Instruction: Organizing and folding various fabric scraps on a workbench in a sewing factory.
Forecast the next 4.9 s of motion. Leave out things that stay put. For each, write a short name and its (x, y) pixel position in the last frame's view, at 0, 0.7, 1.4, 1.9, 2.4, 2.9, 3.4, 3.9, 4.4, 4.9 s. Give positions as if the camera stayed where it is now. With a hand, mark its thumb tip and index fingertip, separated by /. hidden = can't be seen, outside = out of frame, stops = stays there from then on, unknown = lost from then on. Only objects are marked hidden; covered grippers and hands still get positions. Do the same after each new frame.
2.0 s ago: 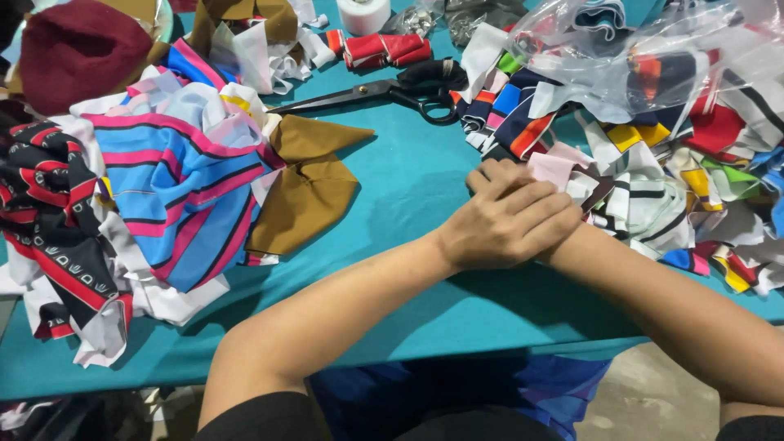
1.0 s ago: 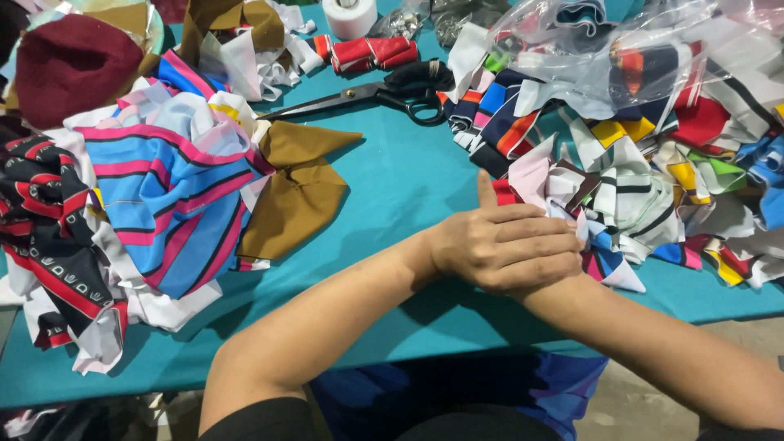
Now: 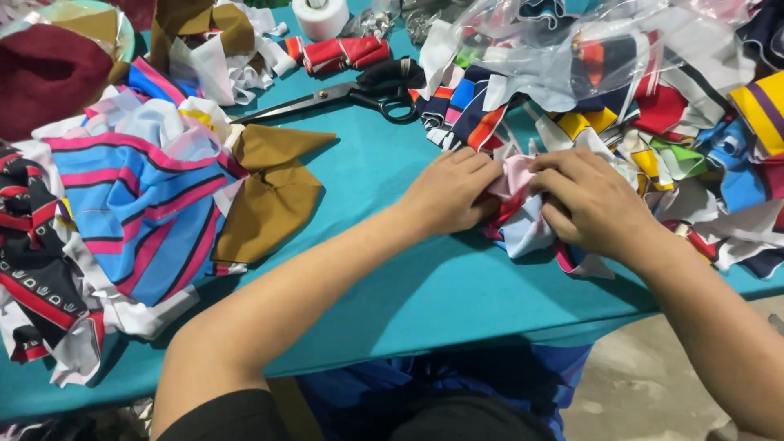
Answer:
red and white fabric strip: (512, 190) (501, 200) (396, 226) (356, 237) (327, 224) (356, 193) (320, 199) (329, 204) (300, 203) (353, 238)
left hand: (497, 203)/(499, 175) (517, 181)/(496, 178) (386, 199)/(370, 207) (385, 194)/(382, 201) (341, 169)/(337, 195) (310, 146)/(314, 170) (367, 181)/(367, 214) (319, 150)/(338, 175) (264, 142)/(291, 146) (359, 195)/(399, 173)
right hand: (544, 201)/(534, 185) (528, 207)/(525, 184) (543, 181)/(538, 167) (400, 230)/(392, 185) (413, 180)/(384, 170) (452, 144)/(424, 139) (383, 198)/(371, 162) (375, 211)/(380, 208) (405, 238)/(394, 245) (414, 197)/(414, 212)

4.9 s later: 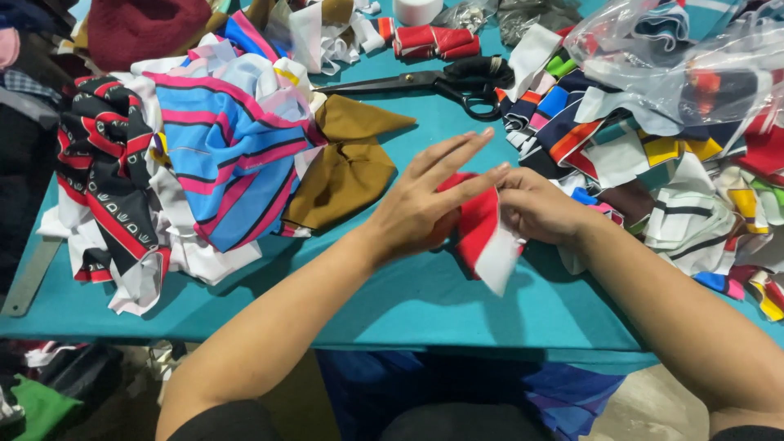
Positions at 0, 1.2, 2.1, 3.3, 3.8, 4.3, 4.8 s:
red and white fabric strip: (480, 227) (455, 202) (462, 180) (472, 201) (460, 188) (474, 200) (467, 200)
left hand: (454, 188)/(508, 172) (405, 133)/(412, 129) (409, 143)/(413, 139) (464, 189)/(461, 196) (422, 166)/(437, 158) (456, 188)/(477, 188) (456, 212)/(489, 177)
right hand: (490, 200)/(487, 215) (463, 201)/(462, 201) (488, 175)/(485, 179) (475, 207)/(469, 218) (473, 206)/(466, 216) (471, 210)/(461, 215) (470, 200)/(468, 214)

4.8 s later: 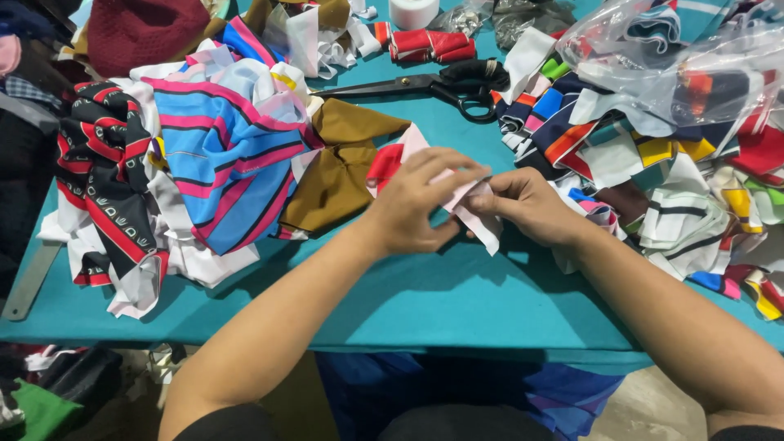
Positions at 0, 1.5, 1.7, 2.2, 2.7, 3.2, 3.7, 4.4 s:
red and white fabric strip: (466, 198) (466, 165) (458, 160) (474, 160) (447, 161) (454, 164) (443, 169) (466, 162)
left hand: (455, 210)/(487, 175) (442, 170)/(445, 146) (408, 154)/(401, 154) (396, 163)/(403, 157) (436, 203)/(461, 194) (416, 170)/(402, 136) (416, 147)/(414, 160) (455, 186)/(458, 181)
right hand: (469, 198)/(467, 212) (504, 170)/(509, 168) (500, 164)/(511, 142) (561, 130)/(577, 110) (482, 176)/(467, 160) (518, 151)/(509, 150) (481, 167)/(478, 155) (529, 136)/(518, 118)

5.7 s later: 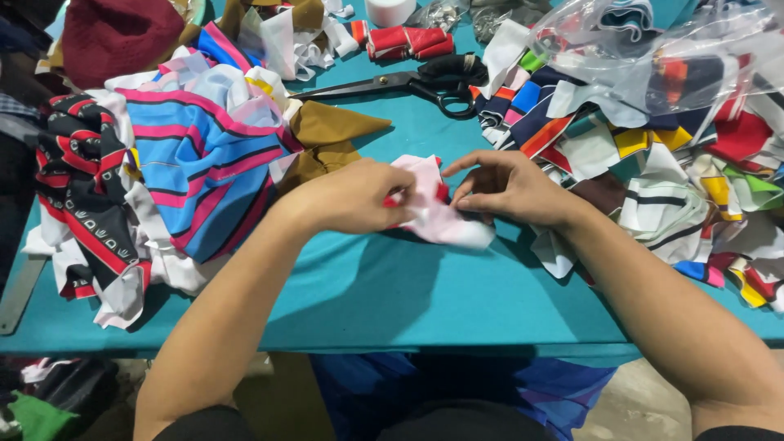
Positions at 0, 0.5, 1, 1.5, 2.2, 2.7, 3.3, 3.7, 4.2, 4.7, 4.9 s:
red and white fabric strip: (431, 206) (412, 196) (422, 184) (426, 177) (436, 184) (436, 176) (436, 180) (436, 183) (437, 180) stops
left hand: (409, 214)/(402, 211) (423, 239)/(424, 230) (433, 184)/(440, 174) (439, 162)/(432, 157) (427, 171)/(437, 157) (440, 178)/(428, 144) (448, 178)/(449, 174) (441, 174)/(454, 163) (430, 196)/(428, 193) (431, 192)/(426, 190) (434, 168)/(440, 170)
right hand: (461, 209)/(441, 174) (467, 169)/(461, 157) (462, 170)/(459, 160) (455, 193)/(454, 180) (476, 172)/(479, 148) (474, 153)/(474, 147) (463, 166)/(461, 164) (464, 160)/(465, 152) (469, 167)/(469, 137) (486, 148)/(488, 122) (480, 151)/(478, 133)

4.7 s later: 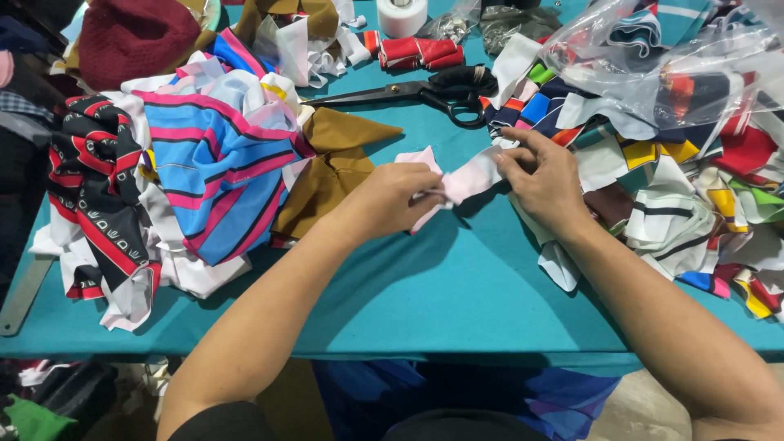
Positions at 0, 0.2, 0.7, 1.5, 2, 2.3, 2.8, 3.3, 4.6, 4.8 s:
red and white fabric strip: (451, 186) (451, 184) (438, 200) (438, 201) (434, 206) (434, 200) (436, 192) (441, 202) (452, 177) (458, 175)
left hand: (443, 199)/(438, 197) (447, 175)/(453, 177) (454, 188)/(467, 177) (453, 178)/(435, 211) (458, 215)/(455, 205) (446, 175)/(452, 187) (440, 166)/(445, 172) (462, 203)/(453, 188) (350, 180)/(372, 157) (323, 167)/(346, 151)
right hand: (497, 157)/(499, 132) (491, 160)/(490, 142) (484, 165)/(481, 162) (463, 190)/(457, 185) (456, 216)/(454, 188) (458, 225)/(461, 194) (473, 178)/(466, 177) (466, 186)/(463, 177) (570, 148)/(565, 156) (604, 159)/(602, 159)

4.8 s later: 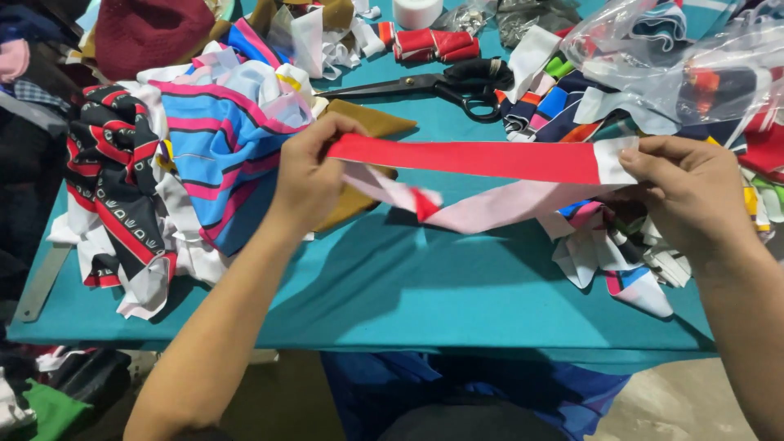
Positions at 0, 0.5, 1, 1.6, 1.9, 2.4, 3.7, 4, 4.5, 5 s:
red and white fabric strip: (475, 168) (458, 196) (476, 198) (491, 206) (495, 203) (487, 222) (444, 237) (421, 244) (440, 234) (431, 240)
left hand: (340, 158)/(364, 142) (336, 153)/(344, 133) (344, 187)/(342, 174) (329, 202)/(302, 211) (341, 199)/(329, 200) (342, 224)/(338, 227) (364, 235)/(364, 224) (358, 240)/(367, 218) (351, 236)/(363, 230) (350, 227)/(367, 228)
right hand: (624, 153)/(622, 153) (603, 180)/(586, 188) (642, 178)/(638, 178) (681, 191)/(681, 173) (682, 181)/(688, 158) (656, 204)/(648, 197) (485, 202)/(486, 197) (406, 215)/(404, 209) (373, 257)/(373, 263) (496, 215)/(487, 193)

